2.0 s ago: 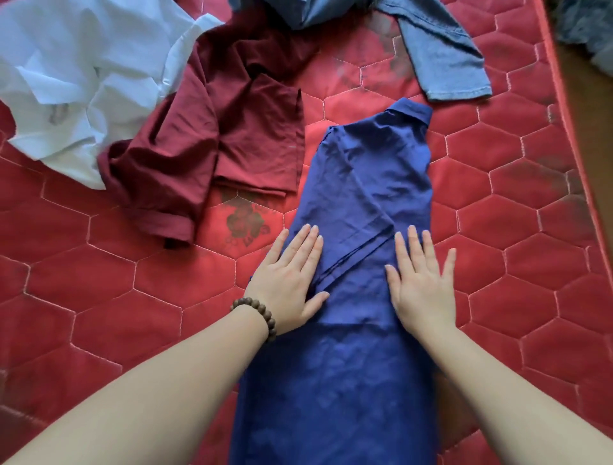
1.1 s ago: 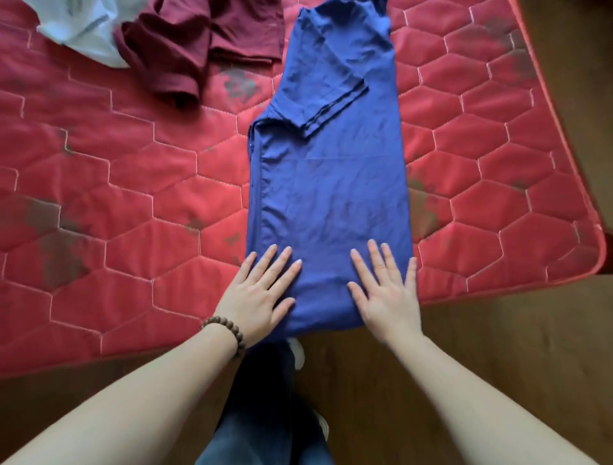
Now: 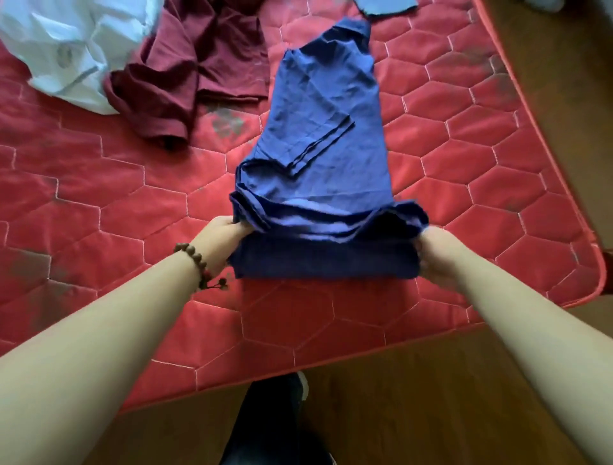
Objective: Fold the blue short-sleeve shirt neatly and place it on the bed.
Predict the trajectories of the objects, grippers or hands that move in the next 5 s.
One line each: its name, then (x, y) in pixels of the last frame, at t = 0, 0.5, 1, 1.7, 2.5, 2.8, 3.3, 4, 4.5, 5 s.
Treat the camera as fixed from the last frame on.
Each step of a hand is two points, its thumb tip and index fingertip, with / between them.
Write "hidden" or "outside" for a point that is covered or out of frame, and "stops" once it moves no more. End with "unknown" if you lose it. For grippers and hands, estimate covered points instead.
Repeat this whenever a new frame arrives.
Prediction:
blue short-sleeve shirt: (324, 177) (322, 180) (327, 117) (318, 112) (344, 123) (356, 101) (356, 101) (356, 101) (350, 143) outside
left hand: (260, 224)/(259, 233) (254, 208)/(260, 208) (250, 73)/(260, 58) (265, 113)/(258, 132) (286, 184)/(275, 176) (345, 191)/(334, 153) (342, 140)/(336, 112) (350, 130)/(359, 98) (367, 130)/(377, 119) outside
right hand: (390, 238)/(381, 235) (369, 201)/(366, 198) (401, 78)/(396, 59) (368, 104)/(382, 113) (408, 181)/(420, 171) (358, 198)/(360, 169) (352, 122)/(348, 100) (377, 116)/(394, 84) (393, 174)/(409, 183) (574, 21)/(579, 36)

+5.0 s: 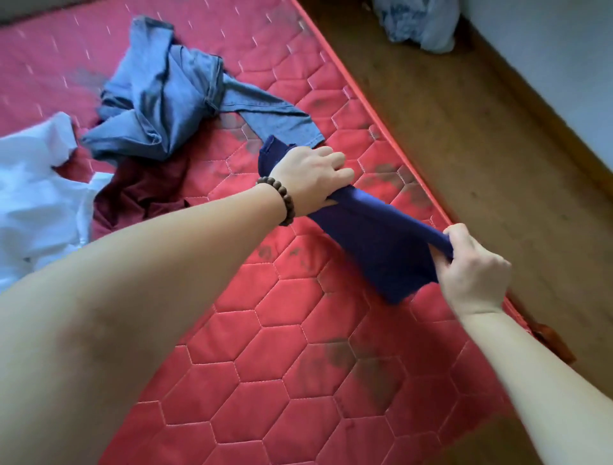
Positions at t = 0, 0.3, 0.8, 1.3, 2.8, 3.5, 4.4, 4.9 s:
blue short-sleeve shirt: (374, 235) (362, 244) (338, 293) (331, 317) (331, 317) (320, 302) (311, 298) (306, 300)
left hand: (333, 195)/(332, 180) (288, 243)/(296, 241) (254, 312)/(270, 288) (279, 334)/(275, 305) (276, 391)/(295, 358) (274, 329)/(276, 332) (253, 315)/(239, 310) (288, 304)/(276, 282)
right hand: (438, 240)/(447, 243) (394, 301)/(403, 294) (350, 385)/(328, 344) (314, 380)/(312, 349) (421, 312)/(384, 304) (359, 290)/(358, 288) (349, 272)/(364, 255) (315, 296)/(309, 269)

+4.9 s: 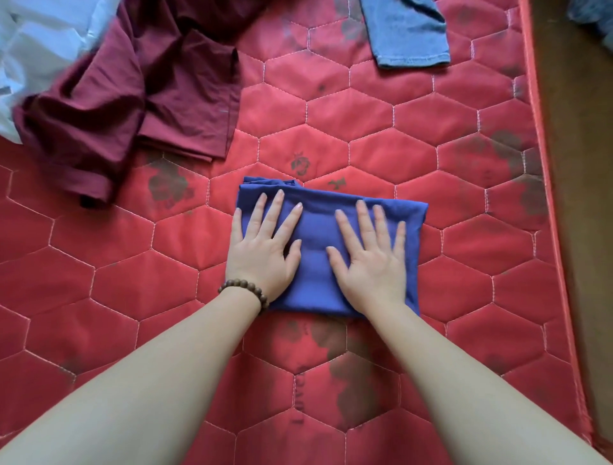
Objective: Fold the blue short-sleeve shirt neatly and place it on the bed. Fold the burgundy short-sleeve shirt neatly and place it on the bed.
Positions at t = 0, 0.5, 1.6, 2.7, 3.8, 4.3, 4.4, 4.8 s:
blue short-sleeve shirt: (321, 249) (327, 255) outside hidden hidden hidden hidden hidden
burgundy short-sleeve shirt: (139, 96) (139, 96) (139, 96) (139, 96) outside hidden hidden hidden
left hand: (296, 242)/(295, 208) (278, 237)/(271, 211) outside outside unknown
right hand: (334, 249)/(344, 215) (364, 256)/(385, 228) outside (84, 201)/(88, 150) unknown

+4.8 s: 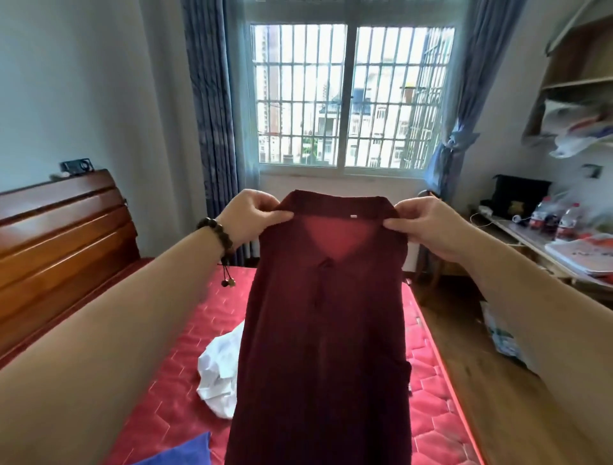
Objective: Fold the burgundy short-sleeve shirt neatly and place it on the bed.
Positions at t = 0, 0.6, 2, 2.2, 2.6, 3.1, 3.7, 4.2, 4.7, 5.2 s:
burgundy short-sleeve shirt: (326, 331) (326, 317) (349, 328) (348, 335) (345, 326) (351, 313) (366, 312) (356, 310) (343, 324) (359, 317)
left hand: (290, 216)/(286, 221) (290, 191)/(280, 202) (350, 195)/(349, 203) (380, 198)/(378, 208) (362, 229)/(376, 212) (336, 226)/(328, 216) (338, 269)/(330, 259) (321, 221)/(317, 230) (288, 298)/(280, 301) (276, 318)/(262, 321)
right hand: (383, 226)/(381, 224) (390, 199)/(392, 206) (380, 201)/(386, 206) (369, 196)/(367, 202) (375, 201)/(372, 165) (369, 186)/(373, 180) (374, 174)/(373, 169) (426, 193)/(420, 187) (372, 206)/(362, 203) (429, 210)/(418, 205)

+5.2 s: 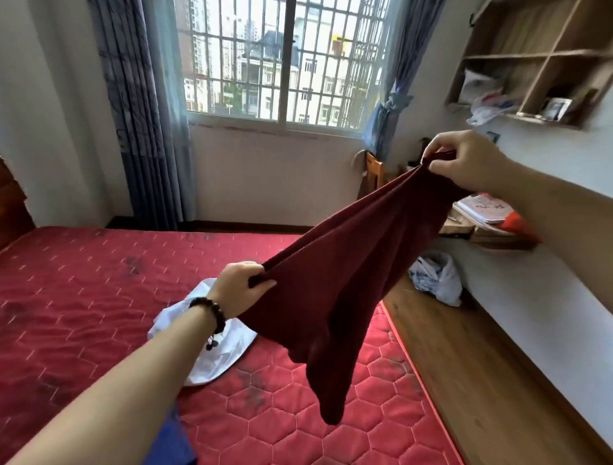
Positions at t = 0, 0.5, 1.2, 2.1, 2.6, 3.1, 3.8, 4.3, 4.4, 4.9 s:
burgundy short-sleeve shirt: (343, 273) (338, 288) (372, 341) (333, 319) (381, 349) (371, 400) (323, 453) (315, 456) (315, 451) (315, 441)
left hand: (272, 282)/(257, 287) (249, 232)/(236, 229) (281, 306)/(282, 299) (260, 303)/(261, 302) (291, 393)/(290, 393) (271, 363)/(278, 371) (245, 383)/(246, 386) (236, 383)/(229, 386) (243, 380)/(233, 381) (263, 369)/(254, 376)
right hand: (430, 167)/(420, 162) (466, 197)/(459, 191) (566, 246)/(566, 239) (445, 255)/(443, 250) (541, 317)/(533, 308) (486, 278)/(475, 273) (354, 331)/(351, 328) (322, 337)/(320, 326) (315, 345)/(313, 332) (294, 352)/(301, 344)

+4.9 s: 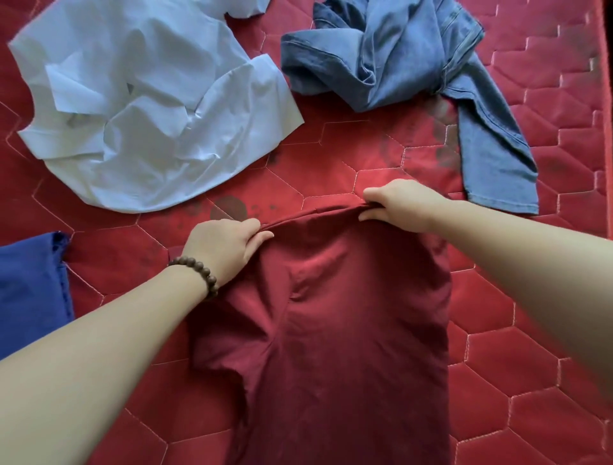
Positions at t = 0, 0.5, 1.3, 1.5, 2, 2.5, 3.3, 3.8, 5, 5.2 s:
burgundy short-sleeve shirt: (340, 331) (335, 317) (341, 313) (332, 333) stops
left hand: (270, 232)/(246, 240) (262, 235)/(240, 230) (196, 232)/(175, 214) (258, 297)/(259, 276) (328, 304)/(306, 258) (322, 303)/(308, 264) outside/(254, 410) outside (237, 340)/(165, 309) (238, 333)/(174, 299)
right hand: (357, 215)/(380, 204) (337, 217)/(335, 191) (319, 213)/(327, 192) (283, 280)/(284, 252) (356, 240)/(366, 206) (393, 280)/(387, 254) outside/(405, 428) outside (219, 292)/(194, 251) (207, 257)/(158, 218)

